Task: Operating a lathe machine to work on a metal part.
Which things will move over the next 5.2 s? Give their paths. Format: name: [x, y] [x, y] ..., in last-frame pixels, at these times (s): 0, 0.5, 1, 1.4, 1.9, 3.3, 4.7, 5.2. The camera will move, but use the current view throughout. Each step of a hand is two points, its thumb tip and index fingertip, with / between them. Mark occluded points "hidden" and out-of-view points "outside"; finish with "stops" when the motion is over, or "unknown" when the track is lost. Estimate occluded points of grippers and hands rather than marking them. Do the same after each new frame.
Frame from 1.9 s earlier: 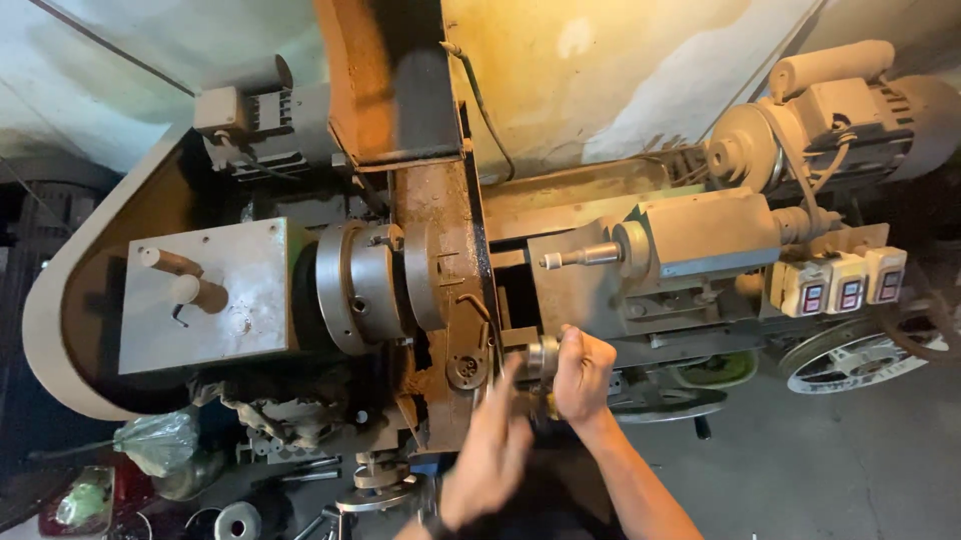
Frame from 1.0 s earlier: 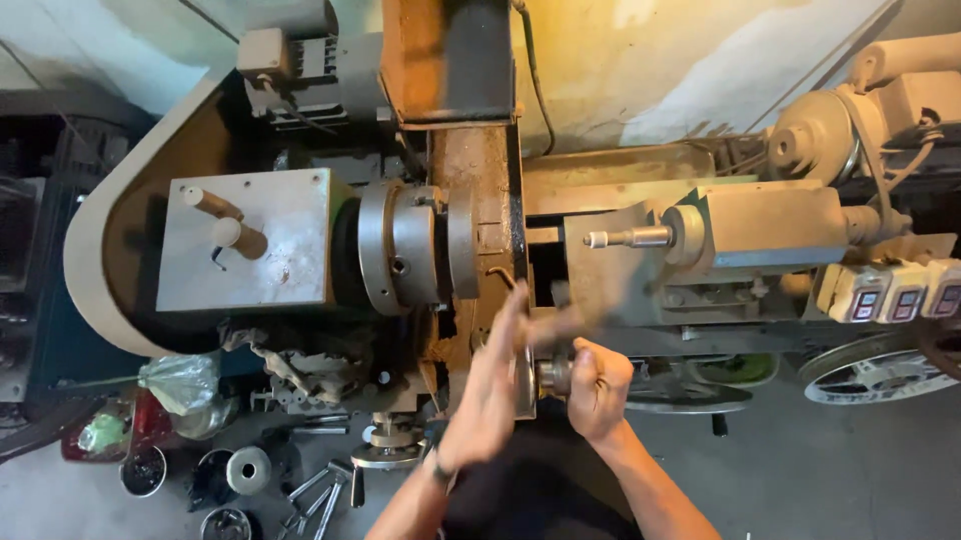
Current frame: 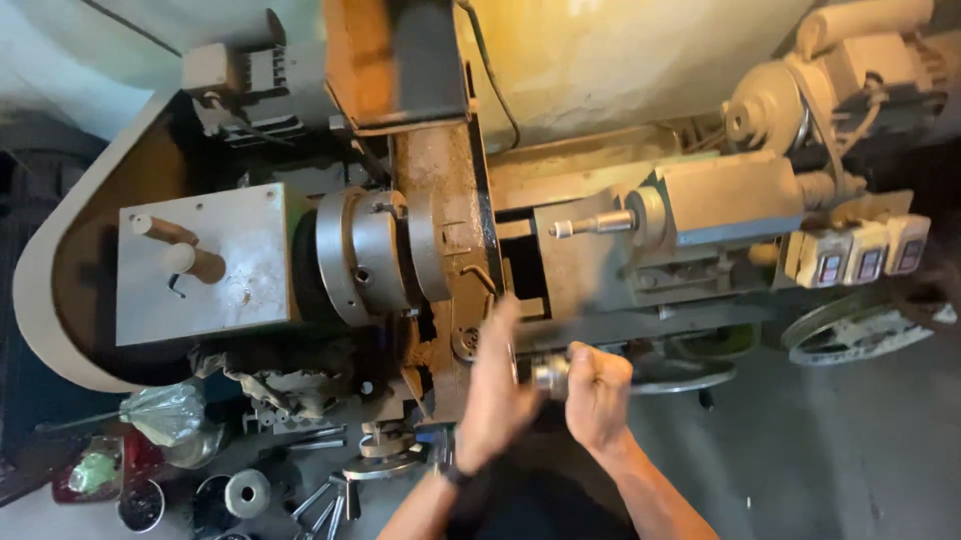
metal connecting rod with pin: [551, 374] [537, 373] [551, 368] [546, 369] [542, 360] [534, 355] [491, 415] [513, 452]
left hand: [560, 372]/[519, 299] [569, 364]/[491, 268] [559, 408]/[510, 297] [545, 375]/[508, 279] [559, 339]/[496, 253] [552, 324]/[491, 247] [482, 394]/[501, 388] [496, 432]/[512, 421]
right hand: [579, 351]/[576, 375] [558, 358]/[541, 377] [569, 342]/[561, 371] [570, 341]/[566, 371] [560, 342]/[548, 362] [563, 331]/[570, 364] unknown

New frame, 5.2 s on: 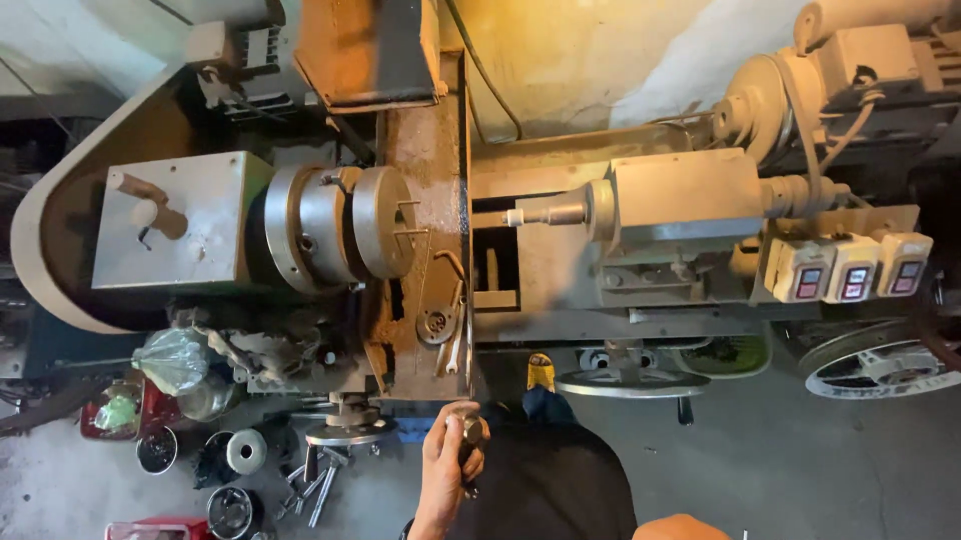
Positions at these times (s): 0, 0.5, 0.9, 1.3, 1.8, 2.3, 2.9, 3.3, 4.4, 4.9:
metal connecting rod with pin: [471, 435] [484, 487] [508, 499] [538, 504] [594, 526] [620, 496] [596, 435] [699, 453] [474, 495] [387, 457]
left hand: [455, 414]/[475, 406] [476, 470]/[493, 455] [515, 494]/[518, 477] [534, 511]/[527, 489] [578, 526]/[573, 516] [598, 487]/[601, 493] [599, 441]/[599, 433] [695, 477]/[694, 453] [485, 522]/[473, 476] [370, 466]/[386, 450]

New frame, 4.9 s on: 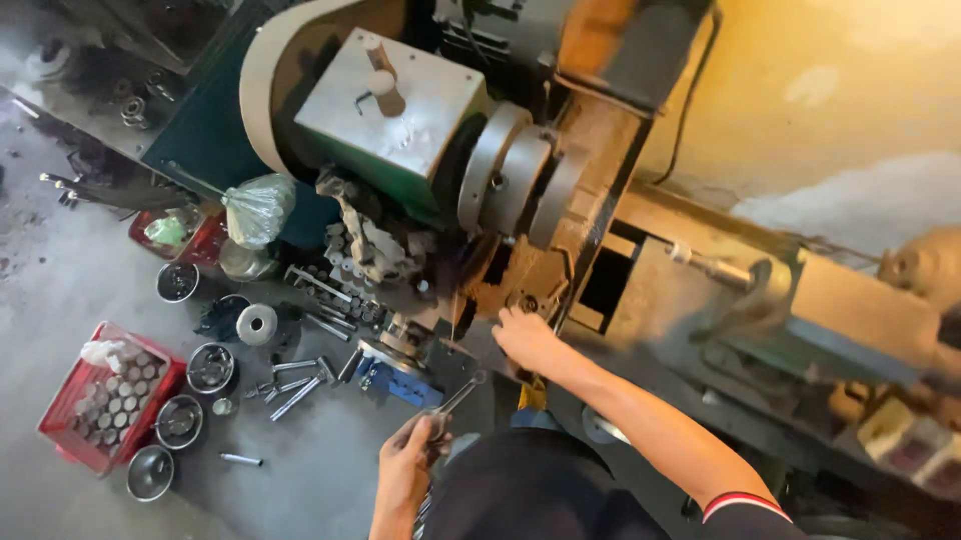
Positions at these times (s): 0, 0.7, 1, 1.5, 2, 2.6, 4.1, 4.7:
metal connecting rod with pin: [440, 422] [446, 363] [454, 354] [494, 351] [579, 359] [582, 362] [567, 362] [566, 363]
slim metal file: [559, 329] [559, 329] [558, 324] [677, 366] [587, 328] [588, 306] [578, 334] [563, 311]
left hand: [424, 421]/[439, 414] [432, 356]/[448, 355] [445, 351]/[463, 345] [487, 352]/[503, 345] [576, 364]/[582, 358] [581, 368]/[580, 358] [567, 365]/[572, 357] [568, 374]/[567, 363]
right hand: [508, 342]/[505, 333] [526, 387]/[513, 371] [538, 383]/[527, 372] [715, 417]/[721, 401] [605, 381]/[610, 357] [615, 372]/[616, 349] [606, 378]/[605, 358] [600, 371]/[600, 350]

